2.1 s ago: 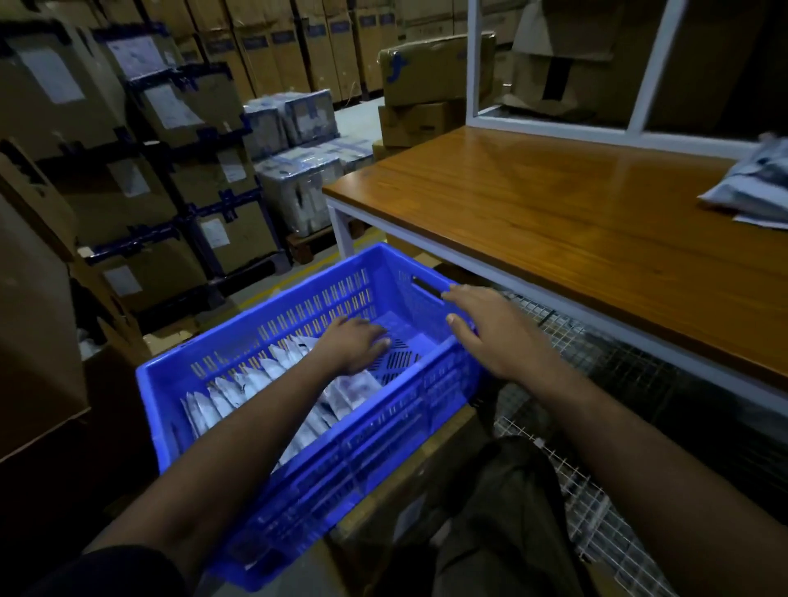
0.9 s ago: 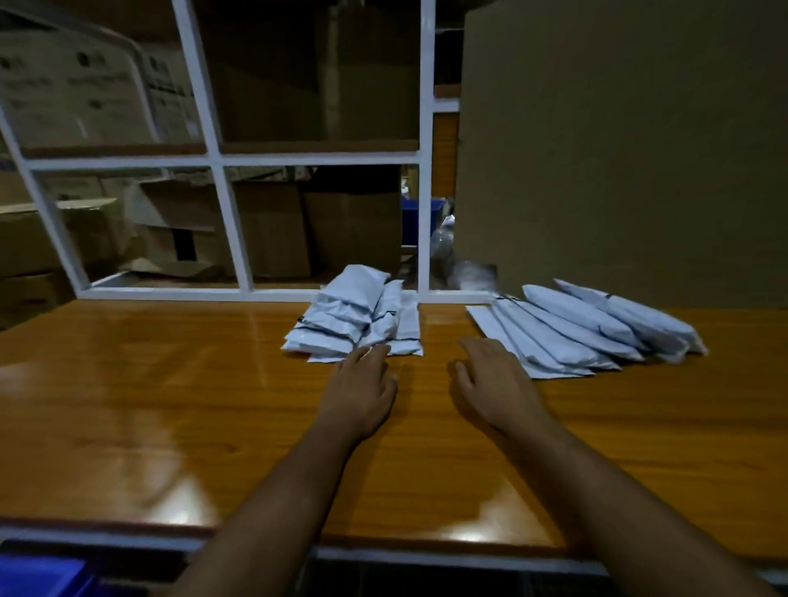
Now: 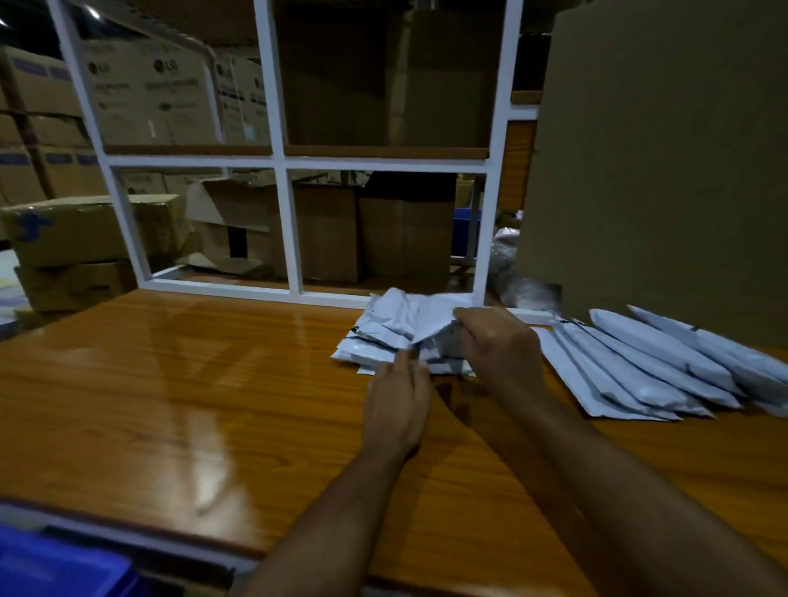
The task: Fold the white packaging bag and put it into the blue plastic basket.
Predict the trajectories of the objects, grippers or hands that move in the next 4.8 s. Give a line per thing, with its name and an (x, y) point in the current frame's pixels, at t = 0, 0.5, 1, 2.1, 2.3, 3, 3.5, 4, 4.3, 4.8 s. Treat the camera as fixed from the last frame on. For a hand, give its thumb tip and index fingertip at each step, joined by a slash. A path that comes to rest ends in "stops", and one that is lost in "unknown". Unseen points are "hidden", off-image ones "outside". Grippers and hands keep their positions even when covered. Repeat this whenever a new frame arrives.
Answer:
white packaging bag: (441, 316) (501, 408) (514, 445) (511, 452) (517, 452) (499, 453) (507, 453) (496, 452) (494, 454) (494, 461)
left hand: (424, 358)/(424, 353) (455, 447)/(446, 424) (427, 411)/(437, 401) (458, 453)/(454, 422) (469, 442)/(464, 412) (480, 460)/(462, 418) (521, 474)/(512, 432) (571, 466)/(559, 440) (581, 480)/(576, 438) (605, 496)/(593, 450)
right hand: (464, 324)/(463, 315) (498, 508)/(500, 477) (488, 454)/(488, 406) (514, 452)/(511, 458) (506, 467)/(501, 426) (552, 472)/(539, 441) (585, 468)/(572, 443) (591, 486)/(580, 439) (621, 478)/(605, 446) (614, 508)/(604, 448)

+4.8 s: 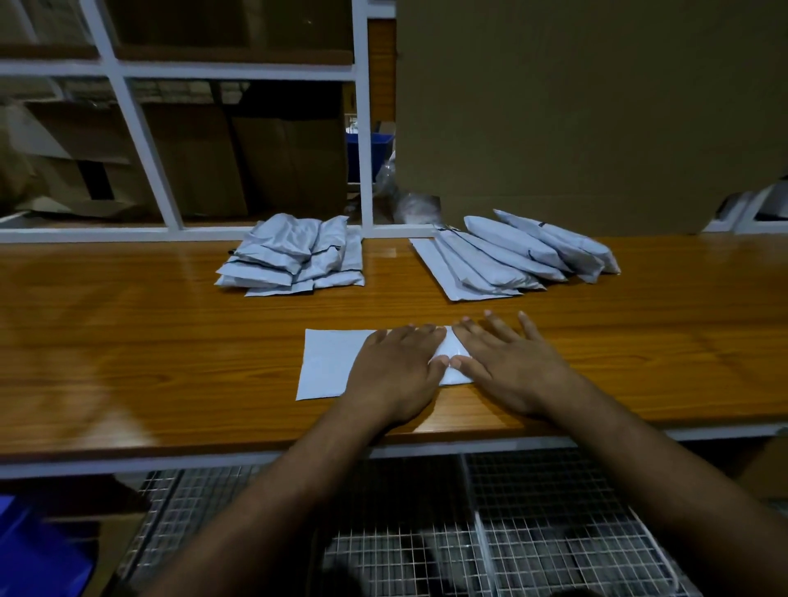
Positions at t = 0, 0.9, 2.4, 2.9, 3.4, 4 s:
white packaging bag: (394, 361) (390, 358) (385, 381) (384, 364) (379, 356) (371, 353)
left hand: (445, 350)/(443, 321) (362, 343)/(356, 318) (333, 426)/(332, 358) (282, 362)/(281, 389) (309, 342)/(302, 305) (300, 356)/(296, 330)
right hand: (453, 358)/(454, 320) (403, 352)/(408, 310) (415, 386)/(418, 334) (453, 379)/(439, 348) (434, 353)/(451, 296) (312, 351)/(319, 324)

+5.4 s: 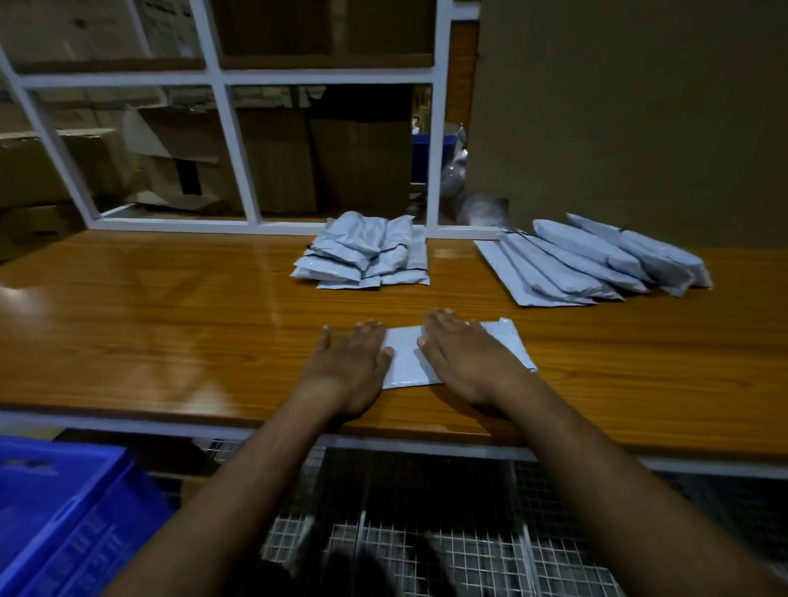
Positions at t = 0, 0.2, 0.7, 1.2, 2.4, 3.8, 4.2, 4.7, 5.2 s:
white packaging bag: (431, 353) (441, 354) (455, 357) (447, 360) outside outside outside outside outside
left hand: (391, 343)/(385, 318) (393, 342)/(386, 316) (417, 343)/(407, 316) (420, 346)/(400, 316) outside outside outside outside (159, 380)/(156, 370)
right hand: (422, 336)/(428, 311) (441, 346)/(446, 320) (446, 342)/(457, 316) (453, 341)/(469, 314) (106, 450)/(90, 457) outside outside outside (250, 344)/(251, 301)

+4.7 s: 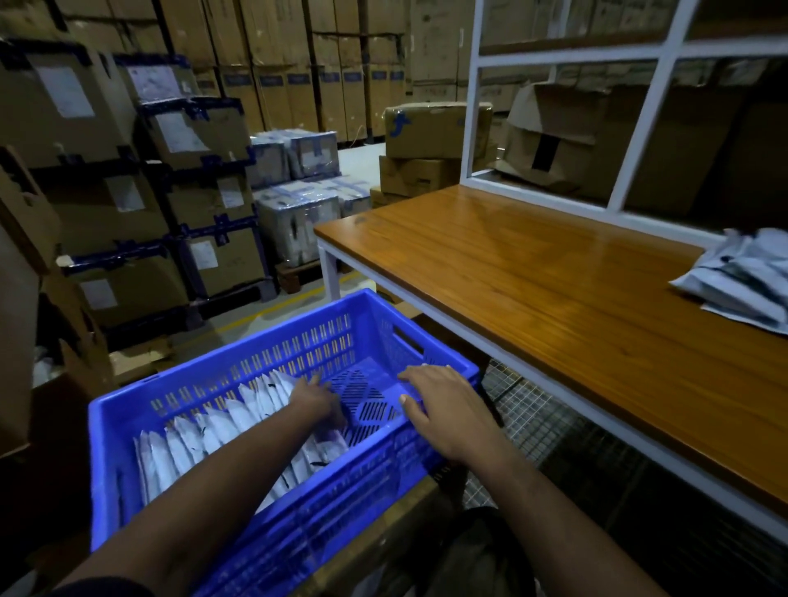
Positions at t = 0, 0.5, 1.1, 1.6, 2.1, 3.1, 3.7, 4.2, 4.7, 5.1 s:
white packaging bag: (310, 416) (326, 409) stops
left hand: (344, 420)/(338, 396) (566, 338)/(549, 325) outside outside outside outside outside outside outside outside
right hand: (401, 393)/(401, 374) (669, 346)/(683, 303) outside outside outside outside outside outside outside outside

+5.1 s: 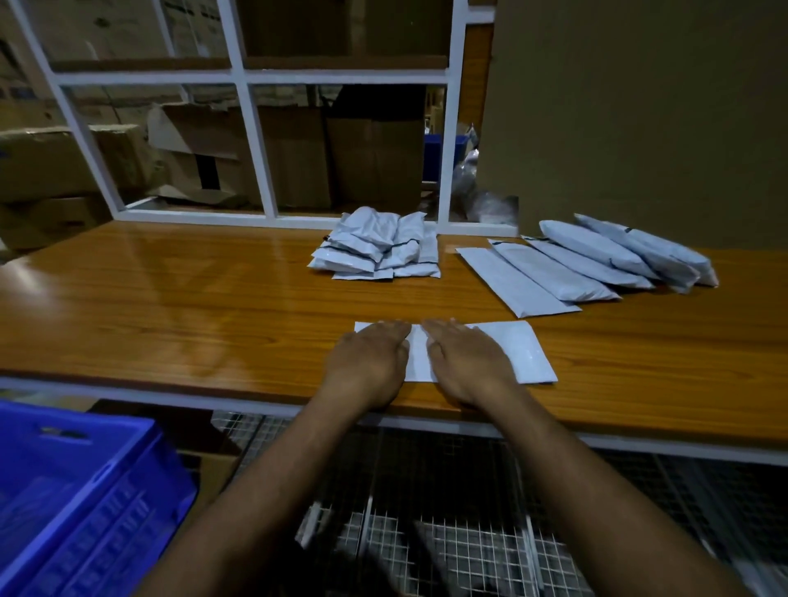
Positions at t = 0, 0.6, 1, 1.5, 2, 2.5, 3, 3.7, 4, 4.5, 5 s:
white packaging bag with black strip: (451, 352) (452, 354) (427, 403) (451, 376) (460, 374) (452, 365) (445, 365) (362, 389) (242, 410) outside outside
left hand: (406, 338)/(407, 317) (408, 341)/(398, 315) (350, 434)/(362, 364) (365, 345)/(348, 320) (382, 341)/(390, 323) (379, 354)/(380, 326) (379, 356)/(380, 326) (385, 435)/(390, 367) (237, 423)/(261, 383) outside outside
right hand: (429, 337)/(427, 314) (500, 338)/(499, 315) (496, 439)/(467, 366) (526, 360)/(535, 335) (402, 335)/(402, 330) (404, 350)/(408, 325) (445, 348)/(462, 320) (410, 341)/(431, 309) (319, 331)/(318, 314) (47, 434)/(40, 420) outside

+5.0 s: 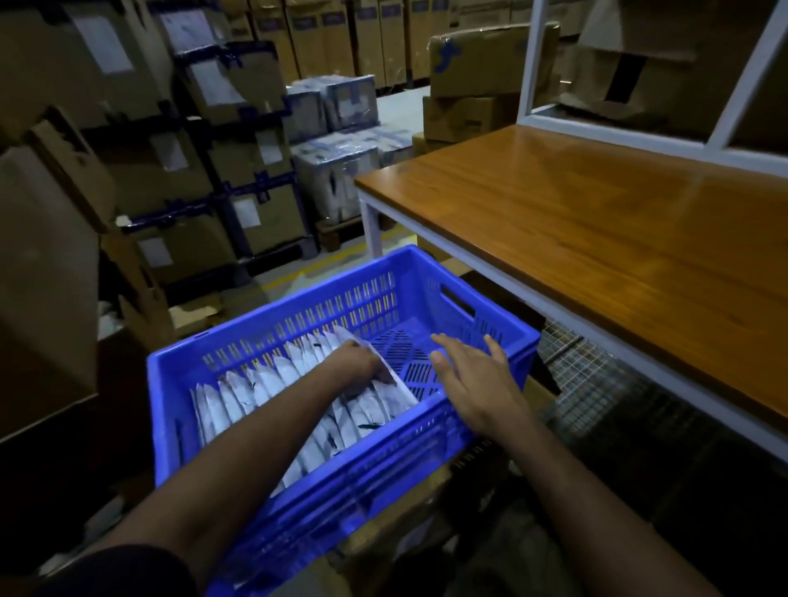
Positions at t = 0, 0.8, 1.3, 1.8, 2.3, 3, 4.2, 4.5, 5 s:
left hand: (366, 382)/(392, 378) (380, 393)/(380, 379) (441, 320)/(431, 323) outside outside outside outside outside outside
right hand: (435, 352)/(431, 335) (428, 370)/(429, 370) (487, 331)/(483, 304) outside outside outside outside outside outside

